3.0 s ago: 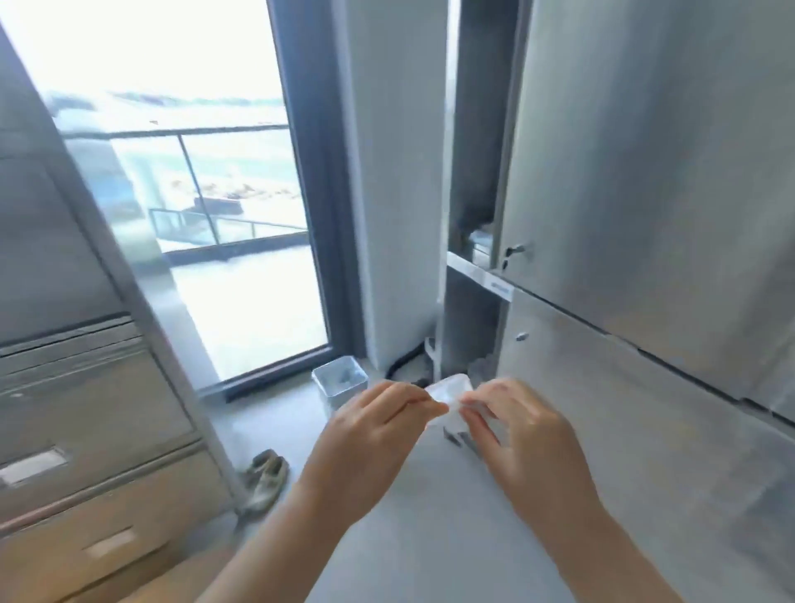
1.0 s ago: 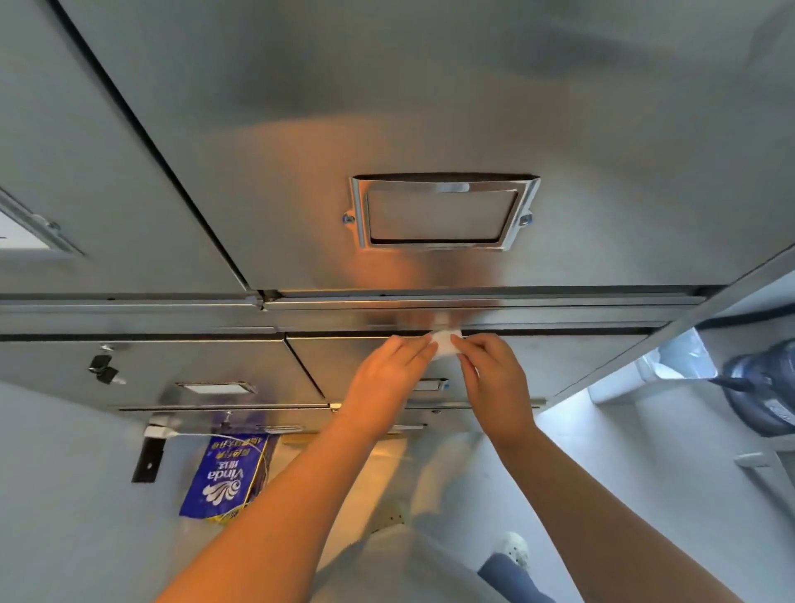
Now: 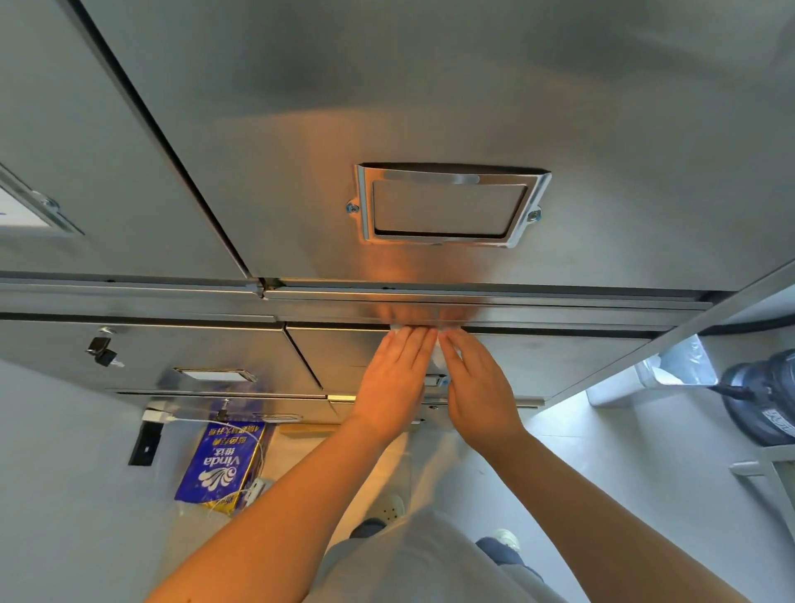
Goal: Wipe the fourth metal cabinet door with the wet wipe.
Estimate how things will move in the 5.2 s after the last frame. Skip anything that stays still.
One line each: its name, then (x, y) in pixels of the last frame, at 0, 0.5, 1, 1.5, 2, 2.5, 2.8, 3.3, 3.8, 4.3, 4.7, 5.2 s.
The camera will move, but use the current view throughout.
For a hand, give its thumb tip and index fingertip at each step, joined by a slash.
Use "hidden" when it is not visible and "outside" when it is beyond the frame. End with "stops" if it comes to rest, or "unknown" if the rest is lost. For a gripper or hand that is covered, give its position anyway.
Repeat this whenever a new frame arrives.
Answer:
white wet wipe: (422, 331) (336, 328) (316, 328) (518, 330) (608, 333) (492, 329) (342, 326) (291, 328) (421, 328) (614, 332) (594, 331) (494, 335)
left hand: (413, 380)/(428, 330) (342, 384)/(348, 330) (323, 390)/(330, 336) (526, 369)/(539, 324) (609, 381)/(623, 330) (484, 368)/(504, 322) (345, 363)/(359, 318) (301, 363)/(305, 316) (428, 364)/(438, 319) (610, 377)/(623, 336) (581, 380)/(598, 332) (418, 365)/(441, 325)
right hand: (454, 387)/(447, 340) (376, 374)/(356, 322) (353, 373)/(339, 320) (559, 380)/(544, 328) (655, 388)/(639, 334) (513, 393)/(512, 331) (369, 379)/(360, 322) (318, 373)/(305, 317) (452, 376)/(441, 322) (661, 408)/(642, 347) (636, 417)/(625, 358) (458, 401)/(458, 345)

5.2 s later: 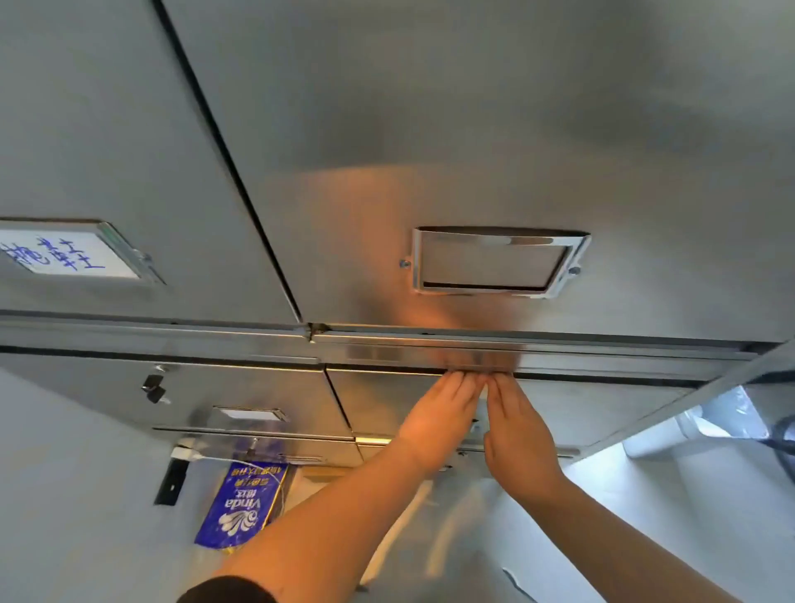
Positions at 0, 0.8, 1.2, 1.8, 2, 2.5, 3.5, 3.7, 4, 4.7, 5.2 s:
white wet wipe: (530, 381) (363, 385) (291, 390) (265, 378) (247, 367) (123, 356) (33, 351) (107, 355) (233, 364) (245, 365) (59, 353)
left hand: (454, 410)/(476, 369) (338, 410)/(360, 376) (271, 421)/(281, 394) (234, 410)/(257, 370) (236, 401)/(245, 356) (137, 397)/(132, 351) (34, 393)/(45, 344) (106, 400)/(121, 349) (220, 406)/(233, 354) (244, 406)/(247, 353) (61, 398)/(74, 344)
right hand: (496, 448)/(494, 390) (373, 400)/(365, 374) (306, 419)/(289, 392) (288, 413)/(275, 375) (270, 416)/(263, 372) (129, 401)/(133, 356) (56, 392)/(35, 342) (124, 394)/(112, 347) (259, 438)/(252, 378) (274, 442)/(266, 382) (75, 398)/(59, 344)

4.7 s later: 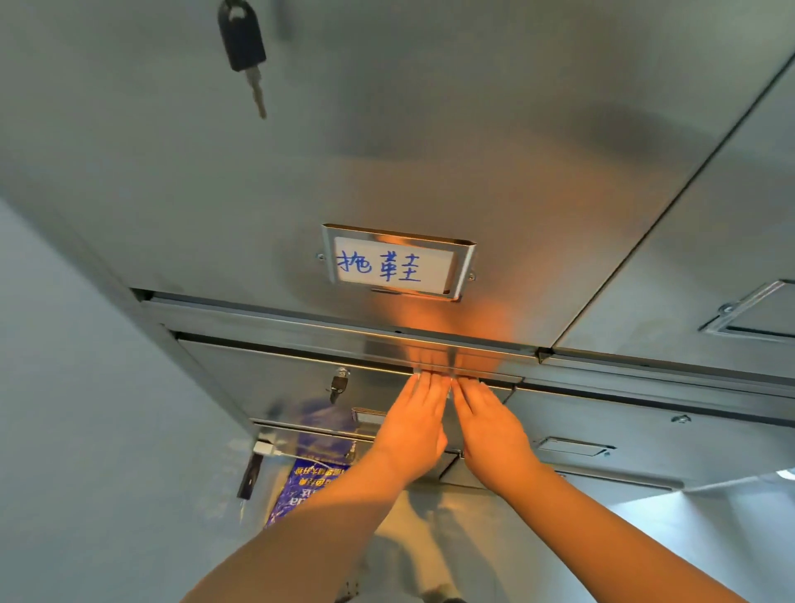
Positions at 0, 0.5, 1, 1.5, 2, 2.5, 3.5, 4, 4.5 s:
white wet wipe: (441, 377) (258, 348) (190, 337) (305, 357) (485, 386) (491, 392) (495, 404) (495, 410) (490, 409)
left hand: (442, 418)/(447, 366) (257, 392)/(268, 339) (205, 376)/(199, 327) (314, 398)/(312, 344) (490, 429)/(490, 374) (487, 412)/(488, 384) (482, 396)/(479, 392) stops
right hand: (477, 456)/(462, 396) (274, 394)/(264, 339) (220, 383)/(196, 330) (329, 393)/(314, 348) (514, 431)/(496, 377) (531, 464)/(513, 405) (508, 428)/(503, 406) (512, 422)/(507, 404) (514, 420)/(514, 413)

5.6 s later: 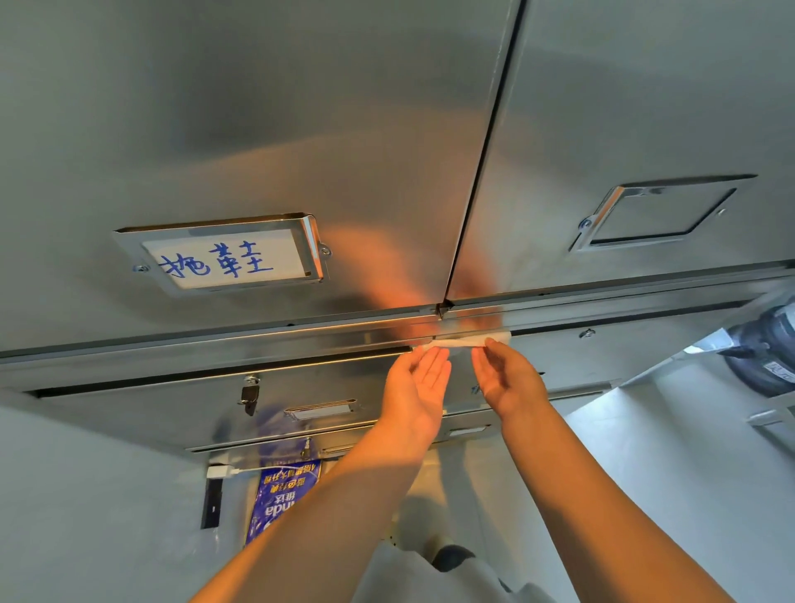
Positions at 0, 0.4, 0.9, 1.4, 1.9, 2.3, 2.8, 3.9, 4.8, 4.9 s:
white wet wipe: (462, 341) (461, 340) (483, 337) (622, 319) (705, 308) (698, 310) (566, 327) (521, 333) (706, 309) (710, 309)
left hand: (427, 355)/(437, 351) (426, 351)/(446, 341) (440, 347)/(467, 328) (583, 326)/(596, 307) (661, 314)/(676, 302) (649, 312)/(676, 298) (517, 336)/(542, 319) (484, 349)/(498, 323) (667, 313)/(688, 298) (666, 311)/(688, 297)
right hand: (481, 341)/(480, 339) (505, 347)/(478, 329) (525, 335)/(496, 316) (672, 316)/(632, 305) (757, 308)/(722, 290) (740, 313)/(715, 291) (609, 330)/(578, 315) (565, 333)/(540, 316) (753, 311)/(720, 294) (751, 314)/(728, 291)

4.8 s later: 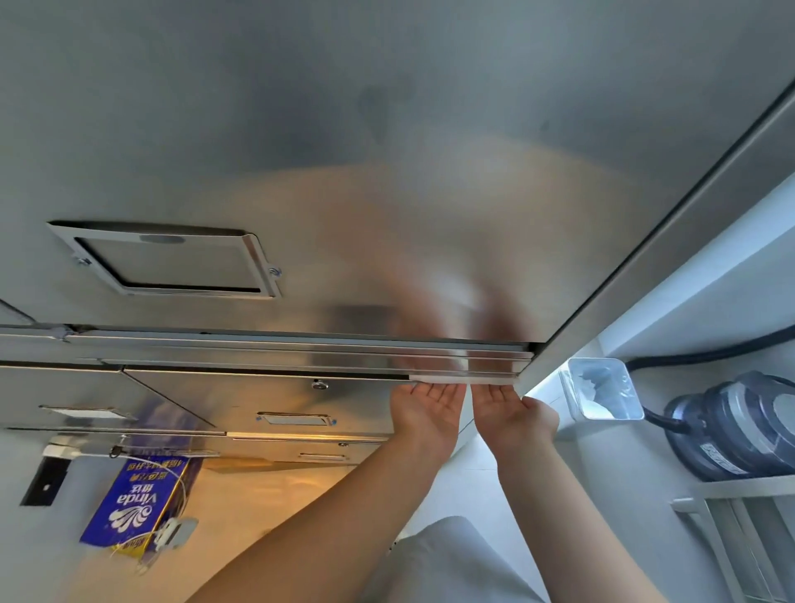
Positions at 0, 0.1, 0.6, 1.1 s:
white wet wipe: (462, 379) (462, 380) (346, 376) (157, 368)
left hand: (414, 376)/(442, 363) (412, 374)/(441, 361) (290, 374)/(322, 357) (106, 370)/(136, 348)
right hand: (513, 392)/(491, 364) (508, 394)/(490, 363) (384, 390)/(374, 359) (196, 378)/(192, 351)

